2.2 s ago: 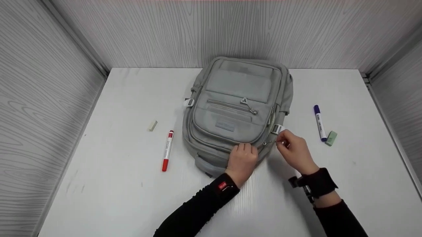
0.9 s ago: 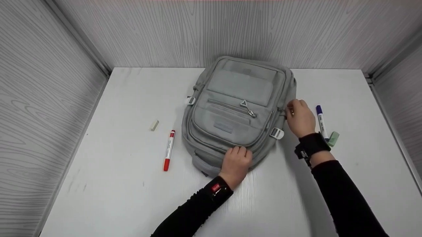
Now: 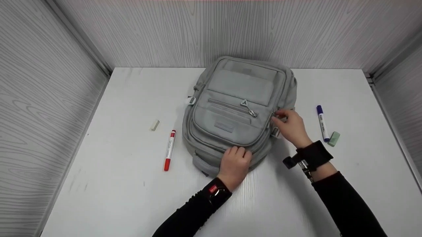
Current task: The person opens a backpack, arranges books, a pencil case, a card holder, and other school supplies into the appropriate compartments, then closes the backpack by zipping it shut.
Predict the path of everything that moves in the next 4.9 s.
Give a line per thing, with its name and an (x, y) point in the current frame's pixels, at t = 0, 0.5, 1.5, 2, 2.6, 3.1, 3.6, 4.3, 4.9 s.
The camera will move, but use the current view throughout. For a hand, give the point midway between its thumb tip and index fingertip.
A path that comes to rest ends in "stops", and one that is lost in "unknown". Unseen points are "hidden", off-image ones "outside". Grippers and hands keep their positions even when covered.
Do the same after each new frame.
left hand: (245, 151) (240, 157) (231, 158) (235, 157) (241, 151) (240, 152) (222, 149) (202, 141) (211, 146)
right hand: (272, 113) (269, 118) (246, 151) (245, 150) (252, 137) (252, 133) (257, 131) (281, 121) (275, 128)

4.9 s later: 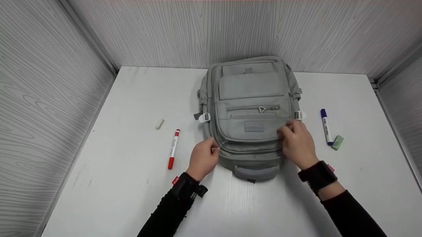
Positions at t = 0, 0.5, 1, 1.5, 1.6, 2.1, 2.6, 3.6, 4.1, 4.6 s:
red-capped marker: (174, 149) (174, 149) (174, 149) (174, 149) (174, 149) (174, 149) (178, 147) (185, 144) (227, 135) (251, 124)
left hand: (216, 146) (223, 147) (216, 141) (207, 121) (206, 118) (203, 106) (181, 129) (173, 155) (216, 147) (249, 128)
right hand: (280, 130) (240, 140) (242, 138) (251, 141) (252, 141) (254, 140) (263, 138) (293, 113) (294, 91) (293, 93)

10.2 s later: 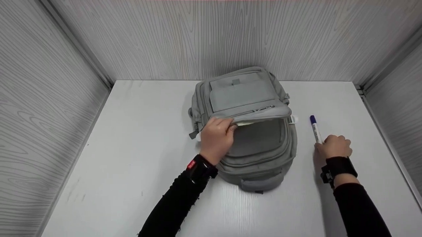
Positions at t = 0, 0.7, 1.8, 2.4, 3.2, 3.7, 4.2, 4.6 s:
blue-capped marker: (316, 132) (310, 142) hidden hidden hidden hidden hidden hidden
right hand: (318, 143) (315, 156) (253, 112) (324, 142) (319, 148) (273, 131) unknown

